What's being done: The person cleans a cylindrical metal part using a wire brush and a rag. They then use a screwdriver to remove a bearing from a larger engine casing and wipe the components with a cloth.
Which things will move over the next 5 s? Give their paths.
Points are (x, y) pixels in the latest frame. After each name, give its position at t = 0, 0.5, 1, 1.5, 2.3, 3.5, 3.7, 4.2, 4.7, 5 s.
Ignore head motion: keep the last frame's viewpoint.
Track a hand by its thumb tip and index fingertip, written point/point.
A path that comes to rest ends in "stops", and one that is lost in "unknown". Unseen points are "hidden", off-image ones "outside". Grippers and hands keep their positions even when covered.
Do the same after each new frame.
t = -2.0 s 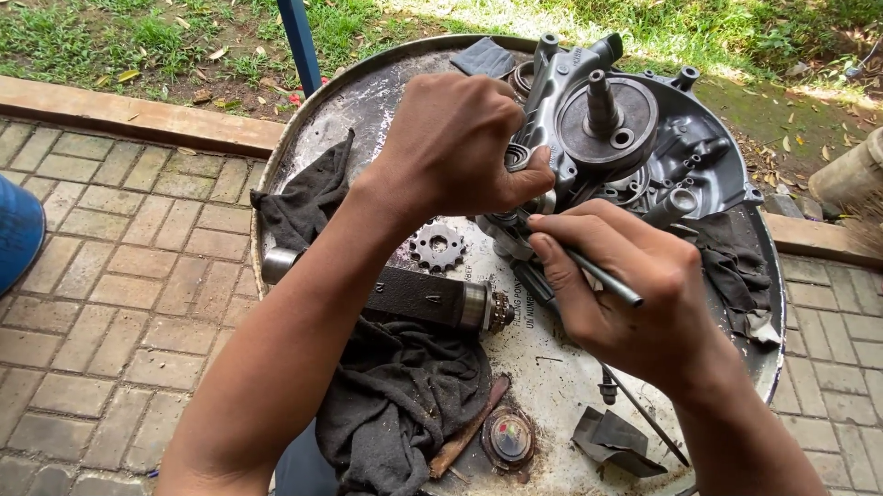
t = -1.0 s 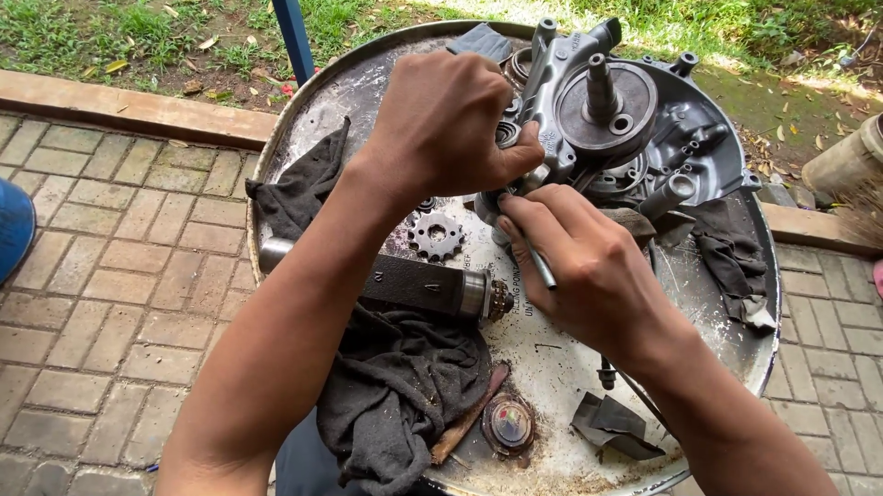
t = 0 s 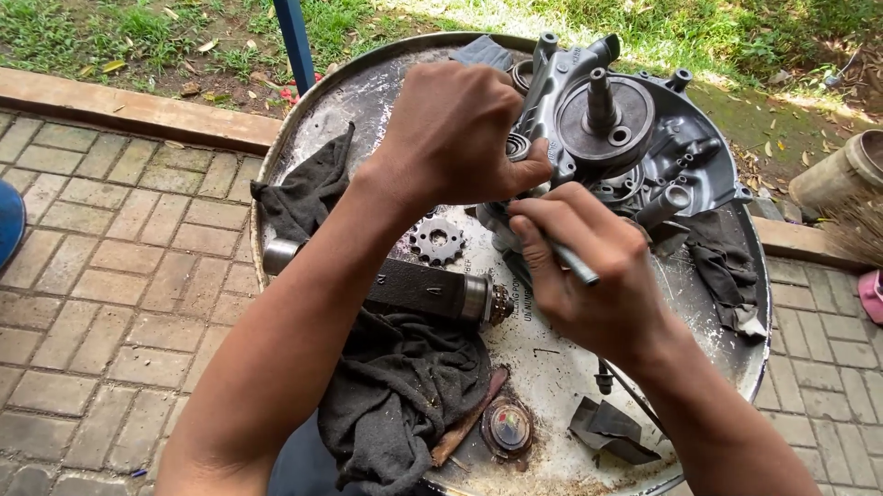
thin gray metal rod tool: (560, 251) (566, 257) (574, 255) (570, 273) (591, 179) (580, 232) (568, 232) (587, 238) (514, 336) (530, 311)
small camshaft with bearings: (517, 154) (523, 155) (525, 157) (525, 156) (551, 176) (565, 176) (553, 176) (556, 188) (465, 310) (481, 304)
black metal bracket with cylindrical ends: (390, 284) (390, 284) (390, 284) (390, 284) (390, 284) (369, 252) (329, 147) (331, 144) stops
left hand: (535, 141)/(481, 149) (543, 144)/(484, 151) (545, 146)/(484, 151) (548, 144)/(487, 154) (588, 181)/(520, 179) (368, 254)/(372, 233) (353, 168)/(306, 146) (355, 157)/(320, 134) (424, 218)/(415, 210) (493, 308)/(473, 283)
right hand: (518, 226)/(513, 209) (522, 222)/(520, 220) (526, 228)/(520, 226) (520, 251)/(516, 247) (543, 230)/(566, 147) (548, 210)/(593, 151) (535, 220)/(579, 148) (548, 222)/(581, 169) (481, 333)/(483, 296) (488, 308)/(498, 273)

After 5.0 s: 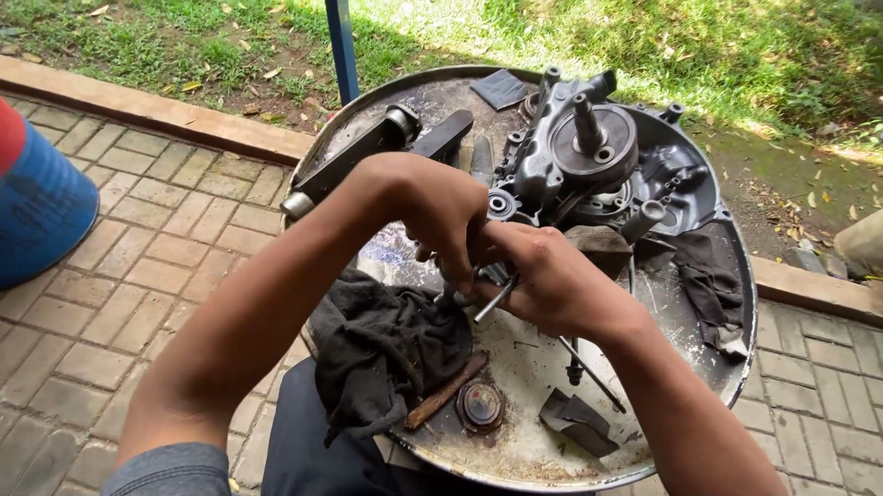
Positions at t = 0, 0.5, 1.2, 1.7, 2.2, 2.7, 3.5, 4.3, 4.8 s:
thin gray metal rod tool: (501, 295) (673, 266) (494, 253) (473, 269) (487, 263) (495, 273) (476, 272) (491, 269) (500, 265)
small camshaft with bearings: (459, 285) (472, 272) (448, 229) stops
left hand: (467, 287)/(456, 269) (461, 287)/(449, 248) (444, 245)/(432, 210) (451, 239)/(431, 226) (451, 238)/(425, 216) (449, 242)/(421, 212) (452, 245)/(421, 212) (442, 242)/(427, 214) (444, 246)/(444, 222)
right hand: (465, 290)/(475, 259) (656, 215)/(538, 252) (451, 251)/(468, 257) (446, 264)/(467, 272) (460, 250)/(477, 264) (454, 253)/(494, 278) (450, 257)/(468, 268) (453, 250)/(485, 270) (463, 244)/(486, 272)

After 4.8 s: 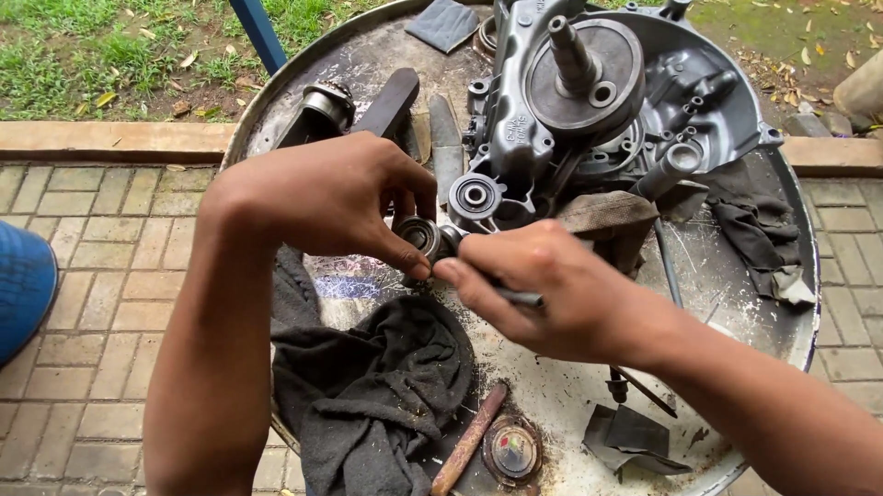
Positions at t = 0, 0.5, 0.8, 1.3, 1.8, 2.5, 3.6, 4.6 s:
thin gray metal rod tool: (499, 291) (487, 307) (483, 305) (472, 299) (490, 313) (473, 298) (506, 294) (504, 319)
small camshaft with bearings: (422, 244) (418, 236) (417, 236) (416, 234) (421, 238) (417, 237) (418, 236) (407, 258)
left hand: (422, 275)/(414, 237) (419, 263)/(409, 225) (416, 263)/(407, 225) (415, 264)/(411, 220) (419, 267)/(420, 224) (414, 268)/(417, 221) (412, 258)/(406, 223) (436, 240)/(406, 249)
right hand: (444, 277)/(483, 303) (441, 291)/(480, 302) (440, 294)/(485, 304) (427, 285)/(457, 289) (439, 304)/(497, 318) (427, 283)/(474, 297) (451, 273)/(503, 298) (453, 302)/(483, 312)

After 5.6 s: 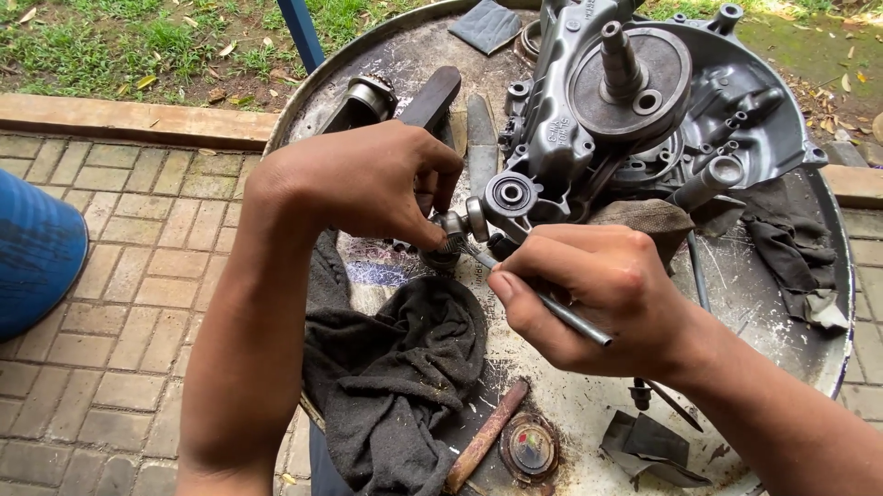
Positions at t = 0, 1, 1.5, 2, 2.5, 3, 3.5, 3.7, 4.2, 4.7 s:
thin gray metal rod tool: (541, 296) (511, 319) (487, 313) (519, 297) (510, 310) (505, 316) (517, 310) (520, 289) (501, 298) (534, 314)
right hand: (498, 275)/(515, 294) (481, 310)/(481, 321) (458, 297)/(461, 293) (487, 279)/(479, 284) (479, 302)/(489, 312) (471, 295)/(481, 298) (479, 308)/(486, 323) (493, 283)/(473, 283) (462, 286)/(454, 279) (501, 327)/(456, 320)

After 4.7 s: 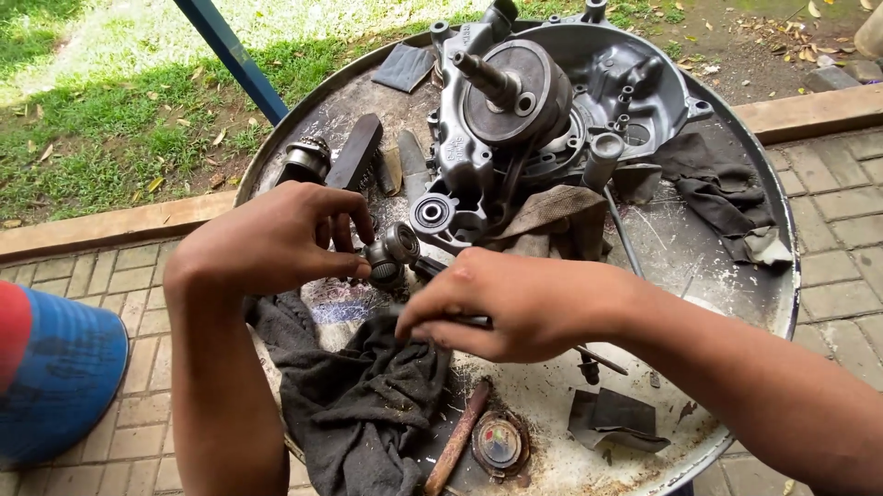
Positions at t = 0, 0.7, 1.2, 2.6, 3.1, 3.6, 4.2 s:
thin gray metal rod tool: (458, 320) (453, 288) (453, 270) (458, 308) (437, 313) (436, 303) (440, 317)
left hand: (372, 278)/(369, 258) (376, 263)/(355, 268) (380, 247)/(354, 259) (382, 258)/(358, 255) (376, 257)/(353, 257) (375, 254)/(358, 251) (372, 255)/(355, 249)
right hand: (424, 339)/(392, 341) (427, 291)/(471, 291) (427, 276)/(441, 274) (424, 317)/(477, 315) (405, 306)/(440, 307) (409, 297)/(436, 298) (413, 311)/(447, 309)

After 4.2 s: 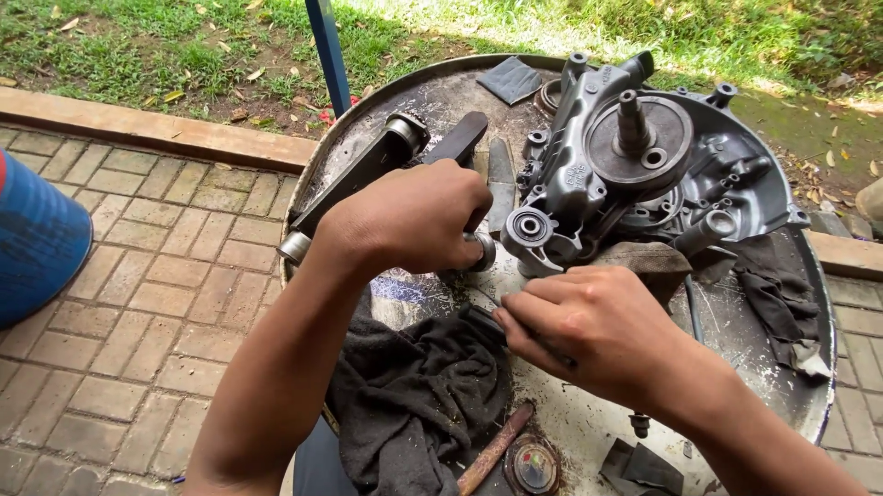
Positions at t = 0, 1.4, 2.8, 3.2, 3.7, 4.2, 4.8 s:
thin gray metal rod tool: (524, 329) (508, 309) (479, 270) (492, 289) (508, 293) (543, 306) (478, 280)
right hand: (500, 315)/(532, 324) (480, 297)/(493, 293) (469, 296)/(495, 301) (481, 293)/(485, 280) (489, 292)/(496, 295) (501, 296)/(496, 309) (481, 311)/(466, 300)

